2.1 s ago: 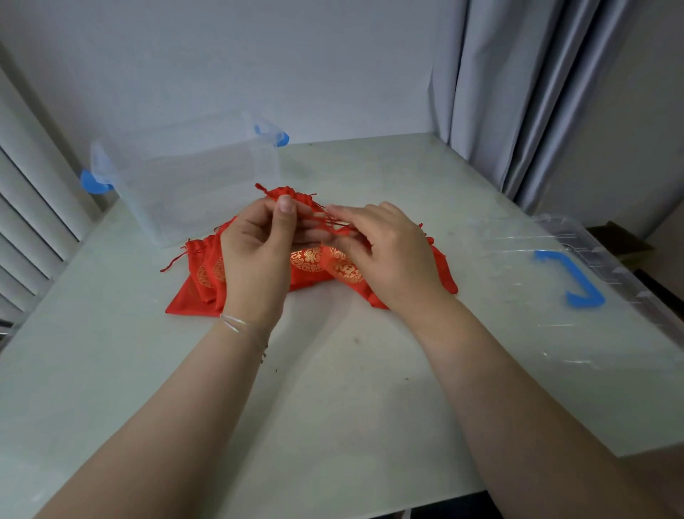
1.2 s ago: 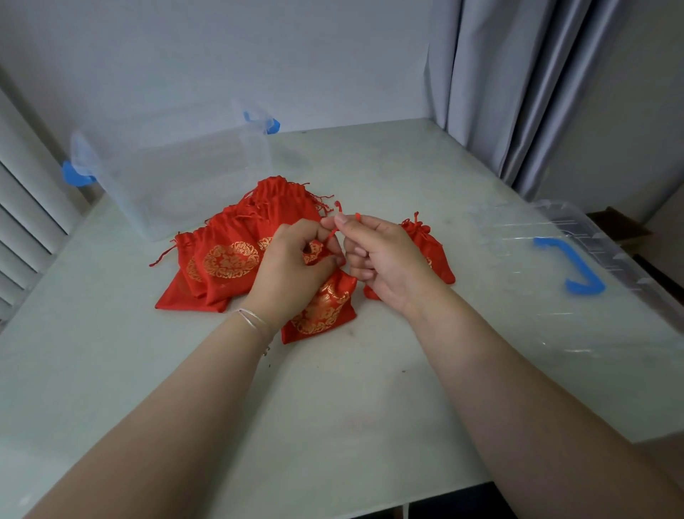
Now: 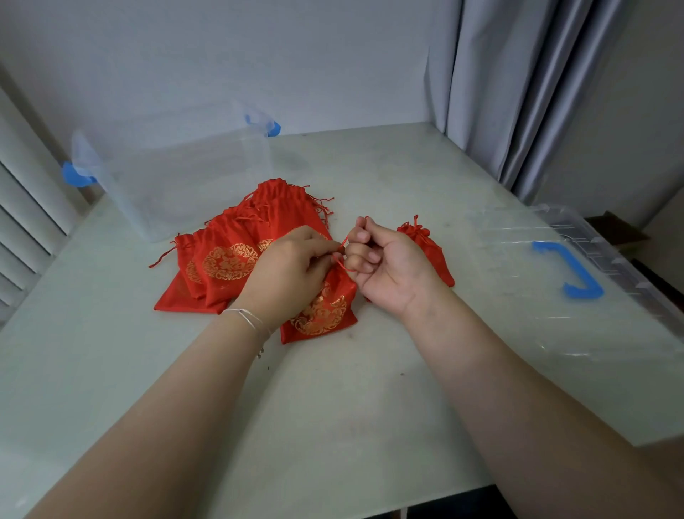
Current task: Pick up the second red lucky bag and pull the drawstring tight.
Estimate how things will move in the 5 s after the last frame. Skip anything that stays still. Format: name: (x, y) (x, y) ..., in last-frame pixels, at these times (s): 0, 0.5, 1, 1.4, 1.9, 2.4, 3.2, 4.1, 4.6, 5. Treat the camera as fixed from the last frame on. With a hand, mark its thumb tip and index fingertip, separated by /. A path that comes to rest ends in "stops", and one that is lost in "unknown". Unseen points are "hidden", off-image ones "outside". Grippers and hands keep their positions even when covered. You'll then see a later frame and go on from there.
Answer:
red lucky bag with gold emblem: (324, 302) (315, 294) (335, 287) (336, 286) (339, 288) (326, 292) (337, 296) (328, 302) (327, 303) (326, 307)
left hand: (335, 253)/(342, 248) (312, 239)/(324, 228) (307, 247)/(311, 235) (307, 241)/(310, 230) (312, 249)/(323, 237) (323, 241)/(328, 235) (333, 247)/(339, 246) (328, 237)/(318, 241) (319, 247)/(326, 262) (329, 271)/(327, 263)
right hand: (360, 220)/(358, 222) (339, 222)/(329, 236) (338, 227)/(333, 246) (334, 230)/(335, 249) (352, 209)/(334, 223) (339, 244)/(330, 237) (351, 241)/(351, 244) (336, 243)/(332, 243) (329, 246)/(328, 246) (326, 249)/(315, 250)

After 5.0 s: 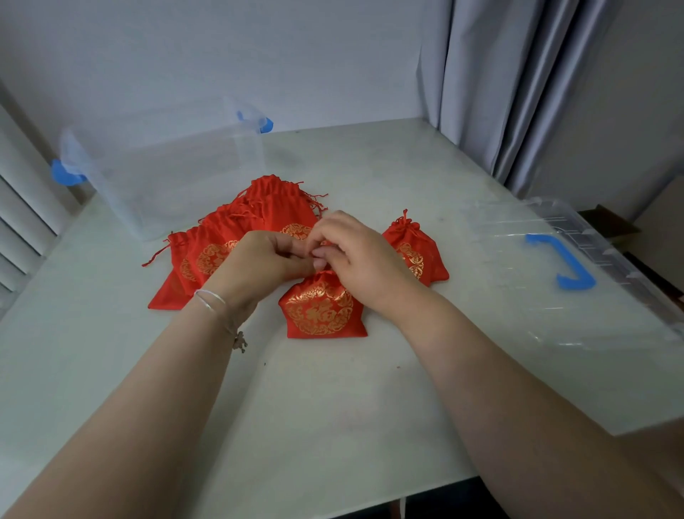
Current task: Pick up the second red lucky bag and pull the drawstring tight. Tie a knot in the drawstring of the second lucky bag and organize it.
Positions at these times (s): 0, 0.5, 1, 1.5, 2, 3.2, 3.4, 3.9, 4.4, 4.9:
red lucky bag with gold emblem: (322, 302) (321, 290) (326, 290) (323, 291) (322, 295) (316, 288) (319, 286) (361, 245) (368, 275) (368, 275)
red lucky bag with gold emblem: (289, 218) (289, 218) (289, 218) (289, 218) (289, 218) (289, 218) (289, 218) (289, 218) (318, 239) (311, 228)
left hand: (323, 266)/(322, 258) (314, 237)/(315, 231) (320, 248)/(322, 240) (312, 246)/(323, 233) (315, 244)/(325, 237) (300, 244)/(318, 240) (305, 243)/(315, 239) (286, 225)/(283, 218) (304, 243)/(299, 227) (308, 234)/(305, 202)
right hand: (320, 243)/(309, 245) (322, 235)/(328, 242) (336, 230)/(319, 220) (325, 237)/(326, 241) (328, 225)/(344, 251) (342, 242)/(341, 243) (347, 233)/(343, 235) (357, 219)/(373, 190) (370, 203)/(384, 180) (340, 241)/(342, 242)

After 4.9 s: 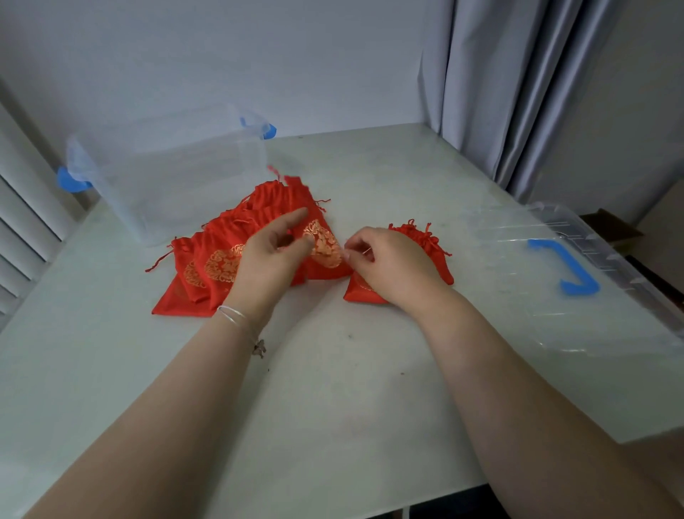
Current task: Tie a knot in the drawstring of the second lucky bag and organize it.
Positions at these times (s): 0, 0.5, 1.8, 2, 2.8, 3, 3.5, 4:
red lucky bag with gold emblem: (315, 235) (325, 259) (321, 272) (306, 287) (314, 268) (318, 278) (324, 306) (309, 325)
left hand: (311, 240)/(308, 208) (313, 234)/(302, 212) (264, 200)/(271, 245) (250, 192)/(260, 236) (251, 229)/(271, 234) (254, 226)/(275, 235) (279, 195)/(308, 220) (338, 255)/(318, 226)
right hand: (343, 247)/(345, 248) (349, 204)/(345, 210) (360, 224)/(346, 198) (340, 228)/(323, 209) (380, 200)/(370, 205) (371, 198)/(380, 226) (314, 250)/(316, 253) (329, 231)/(320, 241)

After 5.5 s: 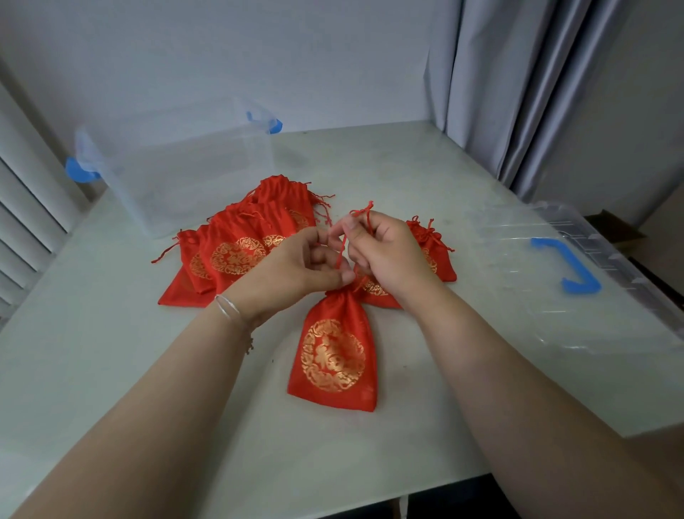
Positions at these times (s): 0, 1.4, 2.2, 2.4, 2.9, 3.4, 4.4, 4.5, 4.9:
red lucky bag with gold emblem: (335, 348) (345, 286) (314, 300) (317, 302) (309, 308) (330, 298) (294, 318) (294, 317) (315, 332)
left hand: (351, 278)/(348, 252) (315, 245)/(322, 233) (322, 243)/(331, 236) (327, 243)/(337, 241) (331, 247)/(343, 247) (316, 245)/(337, 244) (329, 235)/(318, 254) (325, 231)/(316, 263) (332, 275)/(333, 265)
right hand: (345, 216)/(333, 234) (344, 237)/(341, 269) (345, 247)/(338, 244) (345, 244)/(340, 245) (350, 259)/(344, 253) (356, 238)/(355, 241) (332, 250)/(331, 246) (329, 251)/(328, 248) (329, 256)/(320, 255)

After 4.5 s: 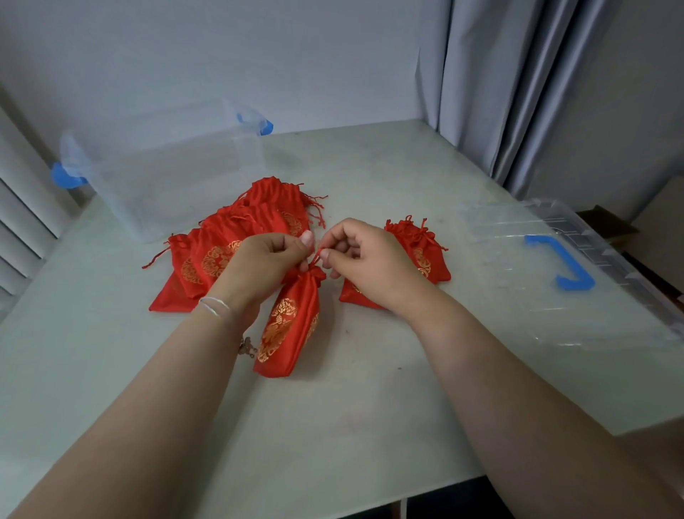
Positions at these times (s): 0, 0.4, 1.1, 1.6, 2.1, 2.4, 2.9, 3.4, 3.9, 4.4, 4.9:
red lucky bag with gold emblem: (286, 321) (310, 336) (320, 314) (299, 306) (297, 298) (294, 298) (308, 303) (320, 288) (317, 278) (345, 295) (364, 260)
left hand: (317, 233)/(308, 266) (325, 277)/(325, 267) (311, 249)/(313, 243) (322, 255)/(319, 252) (313, 246)/(321, 235) (310, 242)/(317, 237) (322, 250)/(329, 245) (327, 254)/(333, 250) (318, 247)/(318, 239) (287, 240)/(287, 229) (294, 258)/(264, 219)
right hand: (321, 253)/(320, 250) (321, 258)/(312, 257) (326, 240)/(335, 260) (329, 257)/(319, 256) (327, 247)/(329, 246) (324, 246)/(325, 246) (334, 248)/(320, 240) (339, 256)/(330, 252) (344, 244)/(340, 249) (351, 263)/(339, 239) (397, 225)/(387, 180)

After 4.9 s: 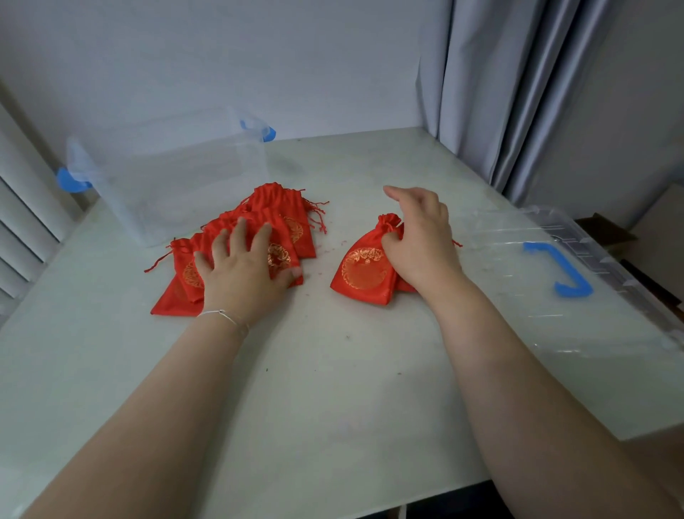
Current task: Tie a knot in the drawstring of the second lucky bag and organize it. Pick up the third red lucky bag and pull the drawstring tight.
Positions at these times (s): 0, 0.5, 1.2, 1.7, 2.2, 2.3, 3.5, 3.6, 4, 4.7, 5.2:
red lucky bag with gold emblem: (366, 265) (377, 288) stops
red lucky bag with gold emblem: (219, 251) (256, 228) (316, 273) (317, 255) (331, 262) (333, 276) (313, 326) (311, 328) (311, 331) (313, 307) (325, 306)
left hand: (295, 263)/(266, 224) (240, 248)/(255, 189) (295, 231)/(283, 263) (241, 215)/(268, 233) (247, 193)/(264, 220) (244, 186)/(267, 218) (329, 266)/(336, 222) (326, 266)/(332, 226) (336, 283)/(341, 261) (320, 257)/(326, 246) (318, 270)/(325, 259)
right hand: (397, 231)/(388, 187) (337, 234)/(328, 212) (340, 229)/(345, 256) (379, 196)/(366, 202) (384, 186)/(363, 210) (365, 196)/(345, 211) (324, 230)/(311, 239) (316, 238)/(307, 248) (346, 220)/(335, 232) (335, 230)/(329, 247) (336, 234)/(321, 236)

